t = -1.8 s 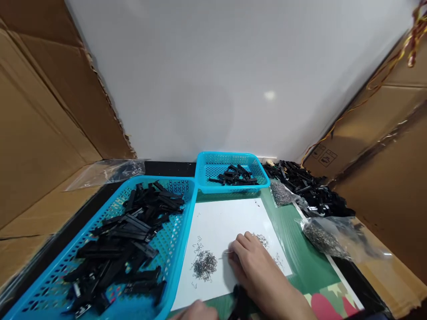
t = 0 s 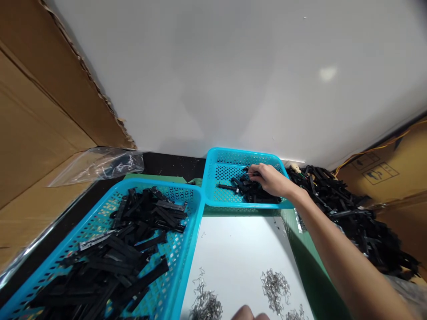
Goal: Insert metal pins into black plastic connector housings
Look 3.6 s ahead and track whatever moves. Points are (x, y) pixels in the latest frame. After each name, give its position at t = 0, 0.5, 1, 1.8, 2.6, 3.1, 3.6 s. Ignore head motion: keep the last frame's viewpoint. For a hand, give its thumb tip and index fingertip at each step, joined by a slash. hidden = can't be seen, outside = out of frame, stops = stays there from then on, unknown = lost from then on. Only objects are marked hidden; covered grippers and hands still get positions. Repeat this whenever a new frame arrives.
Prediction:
black plastic connector housing: hidden (276, 221) (274, 237) (262, 233) (255, 227) (241, 200) (233, 196)
thin metal pin: hidden (278, 191) (284, 214) hidden (294, 178) hidden hidden
right hand: (252, 177)/(252, 180) (272, 197)/(276, 203) (276, 227)/(280, 225) (246, 190)/(250, 194) (292, 186)/(291, 187) (281, 178)/(285, 185) (269, 178)/(270, 182)

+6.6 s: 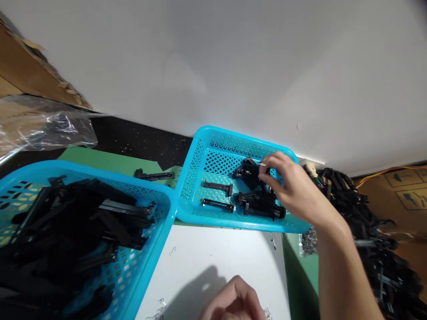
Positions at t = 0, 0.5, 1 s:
right hand: (263, 172)/(260, 177) (254, 174)/(246, 182) (247, 175)/(243, 183)

